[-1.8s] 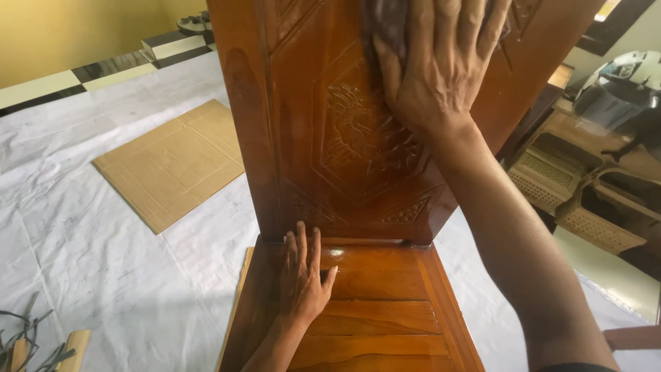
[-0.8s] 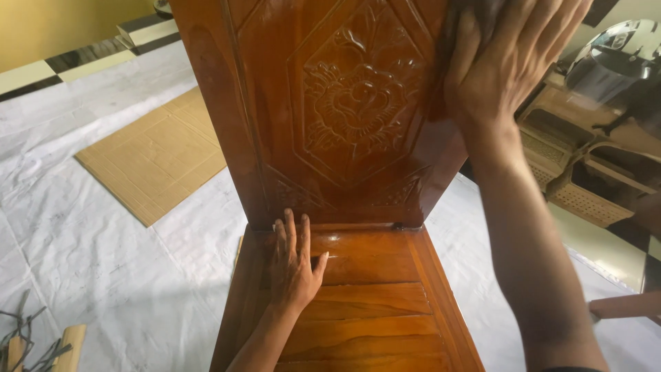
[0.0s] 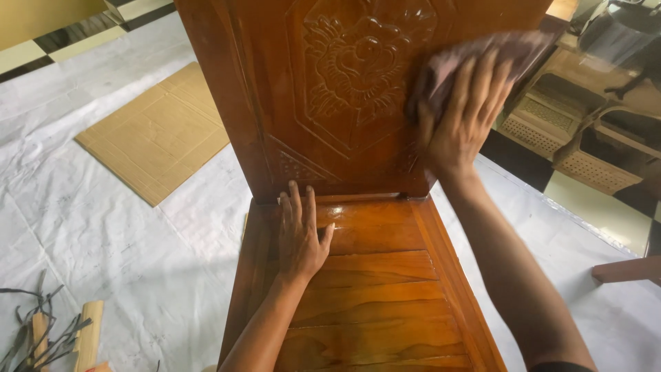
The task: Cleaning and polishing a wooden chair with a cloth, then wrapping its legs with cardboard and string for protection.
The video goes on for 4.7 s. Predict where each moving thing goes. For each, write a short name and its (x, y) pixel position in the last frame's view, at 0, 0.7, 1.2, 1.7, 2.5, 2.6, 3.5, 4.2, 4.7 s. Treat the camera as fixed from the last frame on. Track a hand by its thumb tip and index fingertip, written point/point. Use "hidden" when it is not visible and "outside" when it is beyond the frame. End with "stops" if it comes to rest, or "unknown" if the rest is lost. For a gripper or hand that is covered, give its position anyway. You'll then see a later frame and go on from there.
purple polishing cloth: (470, 72) (395, 189) (360, 232) (345, 212) (396, 211) (402, 223) (379, 323) outside (496, 352)
left hand: (332, 225)/(311, 187) (333, 224)/(311, 185) (312, 214)/(301, 191) (274, 212)/(269, 198) (272, 207)/(276, 201) (273, 207)/(277, 202) (306, 240)/(302, 230) (265, 362)/(257, 337) (247, 371)/(240, 357)
right hand: (419, 101)/(463, 63) (395, 210)/(388, 188) (347, 264)/(342, 230) (321, 226)/(326, 198) (374, 230)/(388, 200) (384, 251)/(394, 218) outside/(371, 316) outside outside/(486, 348)

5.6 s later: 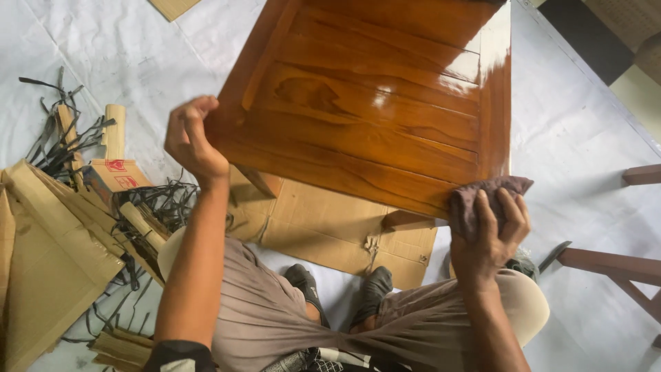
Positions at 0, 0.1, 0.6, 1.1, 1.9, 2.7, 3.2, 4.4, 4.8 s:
carved wooden chair: (372, 98) (362, 88) (347, 54) (339, 52) (330, 85) stops
purple polishing cloth: (487, 202) (474, 194) (449, 131) (439, 144) (507, 234) (488, 270) stops
black string: hidden hidden hidden hidden hidden hidden hidden (265, 222) (278, 227)
flat cardboard mat with markings: (325, 225) (320, 216) (313, 172) (300, 155) stops
left hand: (192, 111)/(208, 100) (187, 87)/(201, 81) (177, 20)/(181, 12) (203, 45)/(207, 45) (383, 198)/(376, 186) (342, 211)/(341, 204) (263, 241)/(264, 239) (264, 227)/(271, 229) (276, 233)/(277, 232)
right hand: (459, 204)/(477, 193) (449, 197)/(468, 184) (422, 142)/(438, 122) (424, 155)/(439, 140) (475, 235)/(508, 229) (366, 221)/(369, 218) (284, 246)/(284, 242) (282, 209)/(276, 217) (283, 209)/(283, 215)

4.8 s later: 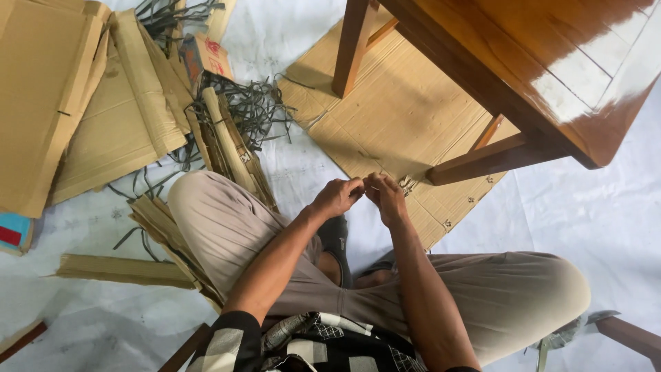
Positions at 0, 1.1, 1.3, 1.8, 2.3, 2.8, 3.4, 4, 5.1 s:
black string: (365, 188) (349, 181) (350, 181) (346, 188) (339, 205) (440, 225) (580, 251) (558, 209) (544, 192)
wide corrugated cardboard strip: (240, 150) (236, 134) (238, 132) (230, 125) (279, 146) (403, 152) (528, 189) (533, 162) (538, 159)
narrow folded cardboard strip: (222, 132) (218, 117) (215, 108) (217, 108) (288, 128) stops
left hand: (361, 194)/(362, 192) (245, 163)/(239, 153) (239, 160)/(232, 145) (252, 156)/(233, 131) (272, 153)/(269, 131) (398, 174)/(408, 167) (513, 178)/(521, 169) (522, 153)/(523, 141) (541, 175)/(540, 131)
right hand: (375, 173)/(372, 178) (352, 173)/(348, 177) (351, 176)/(347, 179) (340, 182)/(340, 184) (318, 183)/(318, 189) (461, 162)/(445, 166) (571, 207)/(594, 173) (558, 166)/(577, 163) (558, 173)/(566, 159)

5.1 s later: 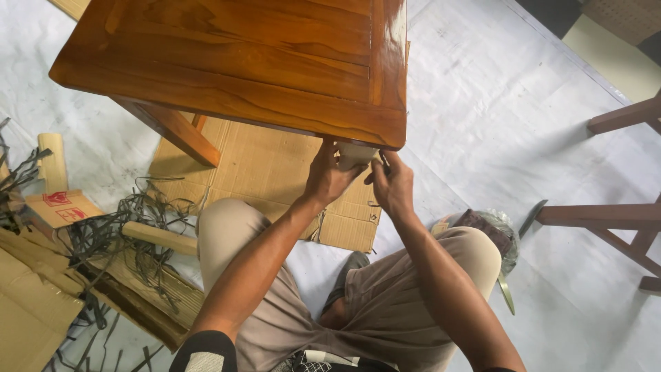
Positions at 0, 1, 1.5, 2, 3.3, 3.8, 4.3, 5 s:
black string: (376, 181) (368, 172) (357, 172) (355, 174) (352, 173) (357, 173) (357, 167) (364, 171)
left hand: (366, 168)/(344, 134) (336, 135)/(334, 125) (330, 151)/(331, 155) (346, 163)/(345, 162) (357, 171)/(357, 173) (356, 180)/(355, 176) (359, 186)/(355, 180) (363, 181)/(365, 178)
right hand: (375, 160)/(373, 146) (354, 166)/(362, 143) (355, 162)/(365, 144) (357, 165)/(374, 144) (349, 198)/(345, 193) (369, 171)/(369, 172) (353, 165)/(354, 170) (373, 183)/(372, 173)

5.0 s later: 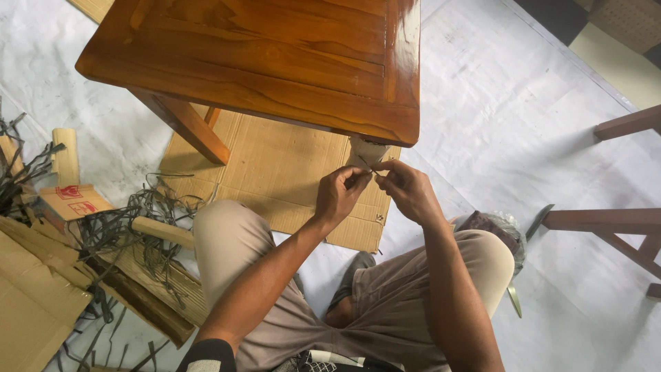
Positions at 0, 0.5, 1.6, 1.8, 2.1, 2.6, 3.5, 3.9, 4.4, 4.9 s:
black string: (370, 169) (371, 169) (368, 167) (372, 167) (373, 165) (369, 158) (366, 161) (368, 161) (375, 174) (383, 161)
left hand: (368, 179)/(370, 177) (372, 176)/(371, 180) (371, 181)/(369, 174) (373, 183)/(369, 181) (373, 181)/(364, 185) (359, 179)/(356, 184) (364, 177)/(363, 179) (364, 163)/(366, 169) (372, 163)/(368, 169) (371, 164)/(368, 169)
right hand: (378, 181)/(377, 172) (377, 177)/(376, 174) (375, 176)/(373, 172) (384, 175)/(381, 169) (384, 165)/(385, 162) (387, 155)/(391, 153) (372, 173)/(369, 167) (374, 170)/(373, 167) (372, 175)/(370, 175) (375, 169)/(382, 168)

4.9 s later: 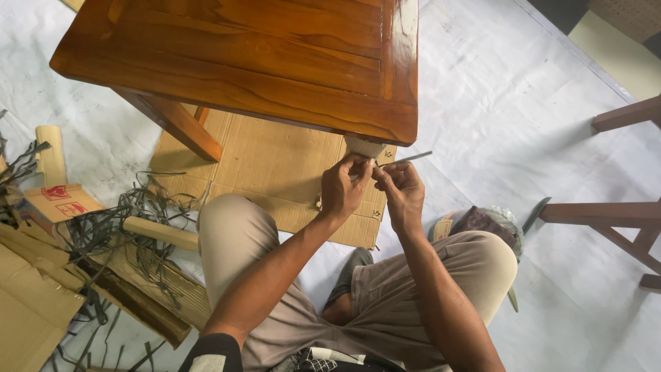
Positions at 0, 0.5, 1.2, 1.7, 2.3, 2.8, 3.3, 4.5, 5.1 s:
black string: (384, 162) (380, 158) (372, 162) (374, 155) (372, 158) (373, 174) stops
narrow folded cardboard strip: (162, 234) (162, 234) (162, 234) (162, 234) (162, 234) (162, 234) (162, 234) (101, 241) (112, 280)
left hand: (371, 164)/(369, 168) (371, 164)/(367, 168) (364, 165)/(363, 162) (358, 164)/(355, 165) (359, 174)/(357, 172) (312, 193)/(310, 188) (257, 227)/(251, 219) (168, 257)/(154, 243) (179, 258)/(179, 254)
right hand: (376, 169)/(383, 168) (375, 172)/(371, 168) (380, 171)/(381, 163) (401, 154)/(406, 158) (396, 159)/(406, 151) (335, 208)/(338, 198) (295, 253)/(296, 243) (283, 261)/(282, 253) (283, 261)/(282, 253)

